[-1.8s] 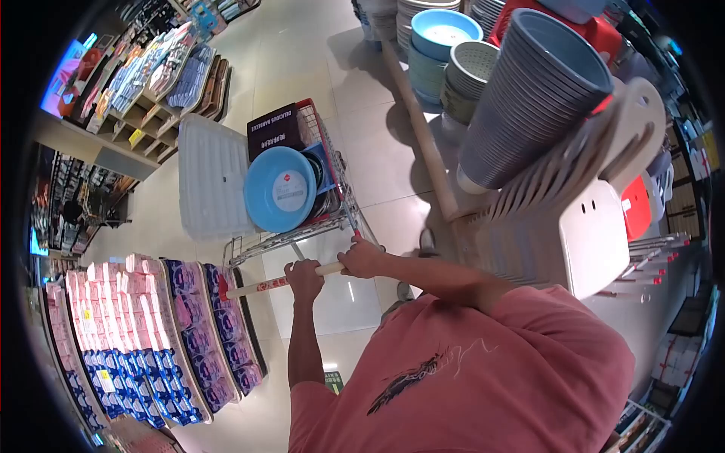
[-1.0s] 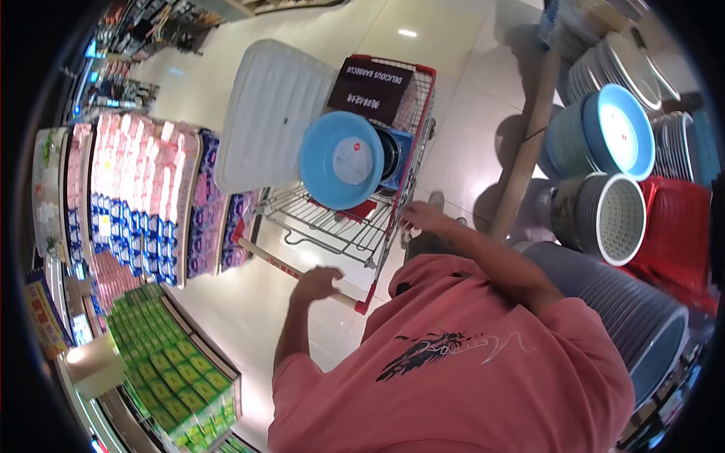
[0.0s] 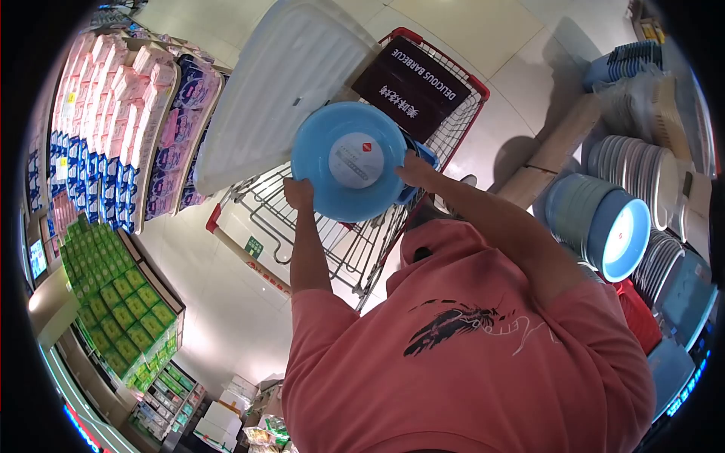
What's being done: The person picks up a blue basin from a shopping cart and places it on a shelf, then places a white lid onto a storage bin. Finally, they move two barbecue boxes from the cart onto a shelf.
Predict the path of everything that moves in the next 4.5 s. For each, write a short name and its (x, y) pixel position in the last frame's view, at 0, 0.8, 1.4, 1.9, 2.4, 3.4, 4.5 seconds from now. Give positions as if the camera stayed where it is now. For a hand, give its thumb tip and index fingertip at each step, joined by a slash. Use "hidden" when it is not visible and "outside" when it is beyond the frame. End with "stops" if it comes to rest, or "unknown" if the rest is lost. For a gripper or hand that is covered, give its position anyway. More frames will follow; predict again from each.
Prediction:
light blue plastic basin: (349, 161) (488, 98) (635, 205) (626, 246) (617, 238) (619, 240) (617, 247)
left hand: (304, 180)/(293, 182) (406, 80)/(413, 87) (644, 163)/(641, 152) (641, 215)/(647, 209) (631, 205)/(641, 203) (631, 204)/(640, 202) (555, 214)/(548, 211)
right hand: (395, 170)/(411, 158) (561, 128)/(553, 126) (629, 255)/(629, 256) (616, 285)/(615, 294) (605, 266)/(605, 273) (608, 235)/(605, 251) (475, 120)/(474, 122)

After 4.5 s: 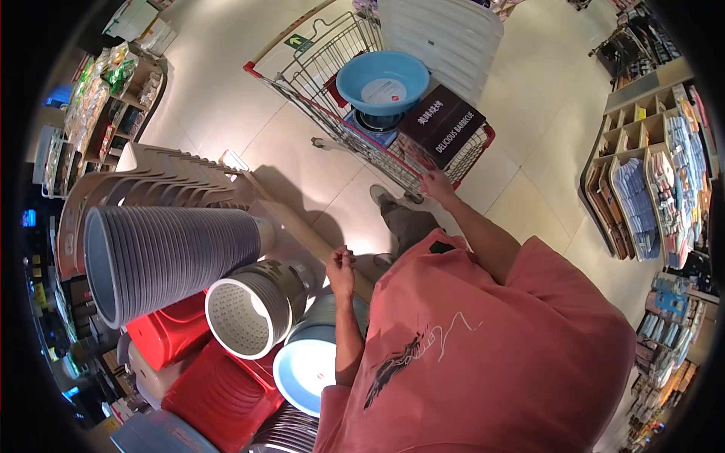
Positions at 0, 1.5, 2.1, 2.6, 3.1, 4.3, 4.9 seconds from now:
light blue plastic basin: (383, 83) (370, 84) (277, 301) (319, 392) (324, 380) stops
left hand: (345, 251)/(345, 248) (320, 87)/(314, 88) (304, 379)/(298, 382) (349, 427)/(349, 433) (352, 412)/(351, 419) stops
right hand: (424, 174)/(421, 178) (407, 64)/(407, 66) (257, 233)/(249, 227) (279, 367)/(264, 363) (295, 351)/(275, 350) stops

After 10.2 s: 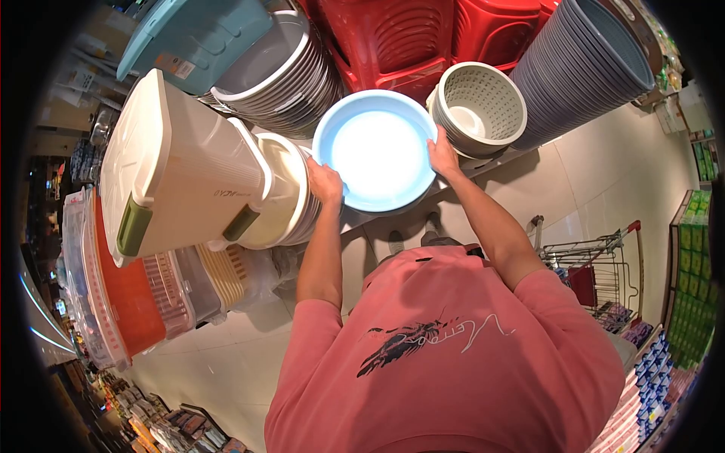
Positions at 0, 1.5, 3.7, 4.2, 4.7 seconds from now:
right hand: (429, 140)/(437, 126) (425, 168)/(437, 164) unknown

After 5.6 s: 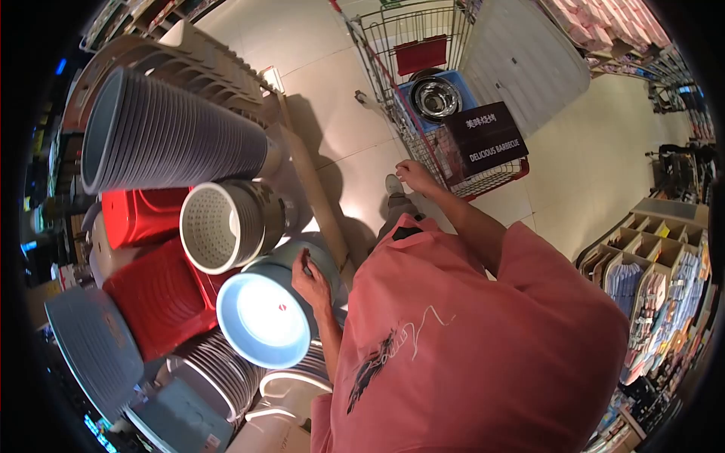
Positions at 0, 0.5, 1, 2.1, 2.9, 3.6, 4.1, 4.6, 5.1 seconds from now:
metal shopping cart with red trim: (439, 96) (439, 76) (436, 74) (442, 71) (432, 37) (455, 87) (497, 87) (516, 106) (528, 195)
left hand: (304, 262)/(299, 253) (332, 174)/(330, 168) (341, 130)/(338, 128) outside (410, 10)/(407, 10) (474, 33)/(481, 28) (529, 71)/(532, 73) (550, 102)/(550, 104) (564, 161)/(564, 162)
right hand: (398, 170)/(396, 169) (429, 126)/(427, 130) (429, 128)/(426, 133) (405, 95)/(400, 100) (356, 5)/(365, 15) (348, 85)/(348, 92) (402, 64)/(399, 68) (455, 79)/(434, 82) (464, 151)/(446, 148)

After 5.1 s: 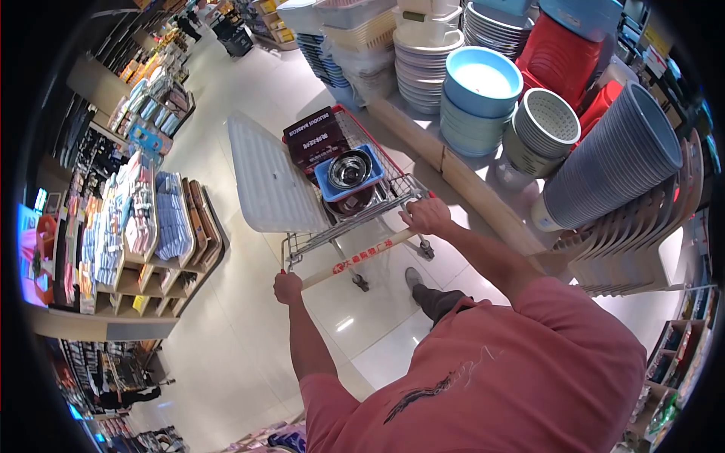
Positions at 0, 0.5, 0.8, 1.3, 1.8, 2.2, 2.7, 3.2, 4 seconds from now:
metal shopping cart with red trim: (344, 190) (323, 153) (317, 133) (296, 116) (280, 99) (266, 88) (254, 84) (253, 74) (262, 58)
left hand: (289, 279)/(287, 282) (271, 228)/(270, 232) (270, 198)/(269, 203) (262, 166)/(261, 169) (244, 146)/(244, 149) (233, 131)/(232, 135) (226, 118)/(225, 121) (229, 102)/(227, 105) (237, 77)/(236, 79)
right hand: (403, 220)/(416, 222) (375, 169)/(383, 173) (365, 141)/(372, 146) (339, 114)/(349, 120) (311, 100)/(320, 106) (293, 89)/(299, 94) (279, 85)/(283, 88) (276, 73)/(279, 76) (276, 61)/(279, 63)

